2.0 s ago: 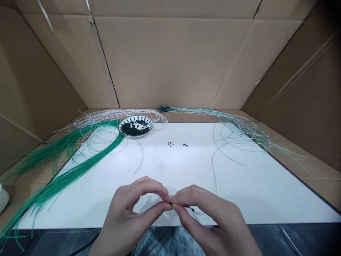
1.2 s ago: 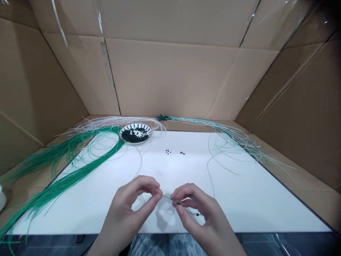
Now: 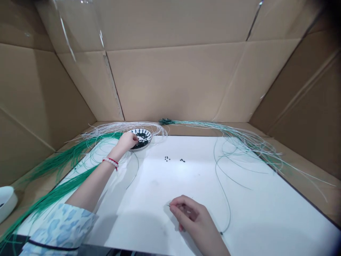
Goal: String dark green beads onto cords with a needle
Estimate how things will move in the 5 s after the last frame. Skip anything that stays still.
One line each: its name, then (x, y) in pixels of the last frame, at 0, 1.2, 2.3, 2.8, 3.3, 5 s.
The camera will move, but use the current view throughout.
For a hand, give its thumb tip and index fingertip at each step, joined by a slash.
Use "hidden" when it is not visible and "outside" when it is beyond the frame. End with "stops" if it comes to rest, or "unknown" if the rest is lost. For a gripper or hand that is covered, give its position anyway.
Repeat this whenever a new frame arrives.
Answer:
thin green cord with needle tip: (169, 206) (157, 219) (161, 228) (161, 230) (150, 223) hidden
dark green bead: hidden (164, 223) (170, 235) (168, 236) hidden hidden
dark green bead: hidden (143, 208) (148, 218) (149, 223) (145, 222) hidden
left hand: (142, 140)/(141, 138) (145, 205)/(149, 210) (146, 216)/(152, 221) (147, 220)/(152, 227) (144, 219)/(145, 220) (169, 159)/(169, 155)
right hand: (170, 203)/(170, 211) (151, 215)/(148, 223) (155, 225)/(149, 228) (153, 225)/(149, 230) (146, 220)/(148, 236) (181, 201)/(176, 206)

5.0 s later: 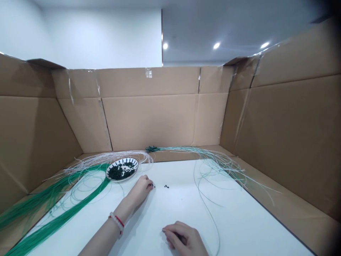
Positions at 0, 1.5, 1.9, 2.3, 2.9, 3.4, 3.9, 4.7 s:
thin green cord with needle tip: hidden (144, 238) (135, 240) (133, 241) (136, 238) (137, 237) stops
dark green bead: hidden (139, 234) (131, 232) (130, 233) (133, 231) (134, 229) stops
left hand: (156, 187)/(155, 183) (141, 230)/(141, 226) (135, 226)/(134, 225) (133, 227)/(131, 227) (133, 226)/(133, 227) (135, 225)/(134, 226) (135, 226)/(135, 226) (136, 228)/(136, 227)
right hand: (165, 229)/(161, 238) (146, 244)/(146, 252) (138, 245)/(136, 255) (136, 246)/(134, 255) (137, 243)/(137, 250) (138, 244)/(138, 251) (137, 241)/(136, 247) (138, 239)/(139, 245)

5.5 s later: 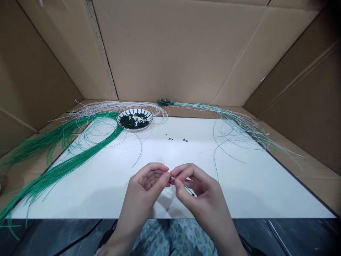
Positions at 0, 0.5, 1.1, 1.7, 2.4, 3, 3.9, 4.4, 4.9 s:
thin green cord with needle tip: (175, 179) (173, 176) (185, 183) (209, 171) (207, 173) (204, 173) (187, 176) (175, 180) (171, 183)
dark green bead: hidden hidden hidden hidden hidden hidden (175, 170) (168, 177) (166, 181)
left hand: (170, 172)/(169, 172) (171, 173)/(171, 173) (182, 179)/(183, 190) (183, 152)/(183, 150) (174, 138)/(173, 135) (176, 139)/(175, 136) (181, 167)/(180, 176) (174, 176)/(173, 184) (170, 182)/(168, 186)
right hand: (174, 182)/(179, 188) (174, 177)/(173, 184) (186, 182)/(188, 184) (212, 173)/(204, 175) (212, 173)/(205, 177) (208, 174)/(203, 178) (187, 173)/(187, 180) (175, 183)/(176, 191) (171, 185)/(169, 195)

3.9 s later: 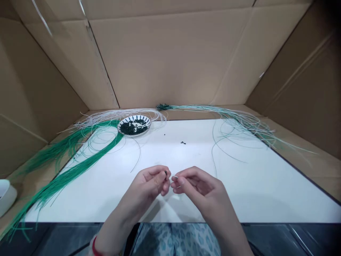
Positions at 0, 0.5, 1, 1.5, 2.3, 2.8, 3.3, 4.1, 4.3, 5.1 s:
thin green cord with needle tip: (176, 178) (163, 183) (159, 186) (159, 185) (157, 178) (158, 179) (157, 178) (159, 182) stops
dark green bead: (166, 174) (157, 181) (155, 184) (157, 184) (154, 176) (155, 175) (154, 175) (156, 181) stops
left hand: (169, 170)/(171, 180) (161, 179)/(163, 188) (159, 185)/(158, 189) (158, 184)/(159, 193) (158, 176)/(159, 185) (158, 178)/(159, 181) (159, 176)/(159, 181) (157, 182)/(156, 186) stops
right hand: (176, 176)/(176, 183) (164, 186)/(163, 194) (159, 188)/(157, 197) (158, 186)/(156, 197) (155, 176)/(158, 172) (155, 178)/(159, 177) (158, 177)/(158, 180) (159, 185)/(159, 187) (159, 185)/(159, 187) (161, 183)/(157, 184)

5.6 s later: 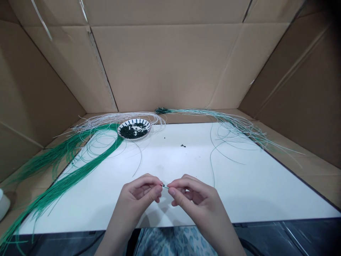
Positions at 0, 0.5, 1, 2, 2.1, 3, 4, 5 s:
left hand: (163, 185)/(162, 188) (164, 185)/(164, 194) (164, 186)/(164, 196) (168, 185)/(167, 194) (169, 185)/(169, 195) (168, 183)/(167, 189) (164, 180)/(162, 192) (161, 176)/(162, 183)
right hand: (167, 188)/(164, 190) (168, 190)/(165, 194) (168, 191)/(166, 196) (168, 192)/(168, 199) (169, 190)/(169, 198) (162, 185)/(168, 191) (165, 188)/(169, 194) (165, 185)/(166, 195)

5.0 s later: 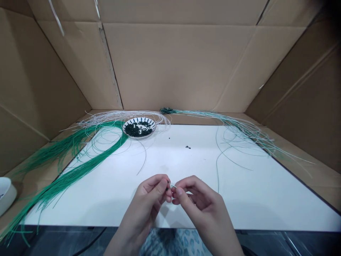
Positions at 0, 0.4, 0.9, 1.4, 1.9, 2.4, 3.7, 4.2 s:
thin green cord with needle tip: (175, 187) (171, 183) (173, 185) (173, 185) (173, 184) (173, 184) (177, 191) (179, 193)
left hand: (170, 176)/(170, 183) (166, 174)/(168, 180) (167, 179)/(169, 183) (169, 177)/(170, 181) (168, 177)/(169, 182) (168, 176)/(170, 183) (175, 182)/(174, 189) (177, 188)/(177, 194)
right hand: (174, 186)/(174, 196) (170, 184)/(171, 193) (173, 187)/(172, 196) (173, 188)/(172, 197) (172, 188)/(171, 194) (172, 187)/(171, 193) (176, 194)/(177, 203) (179, 196)/(179, 205)

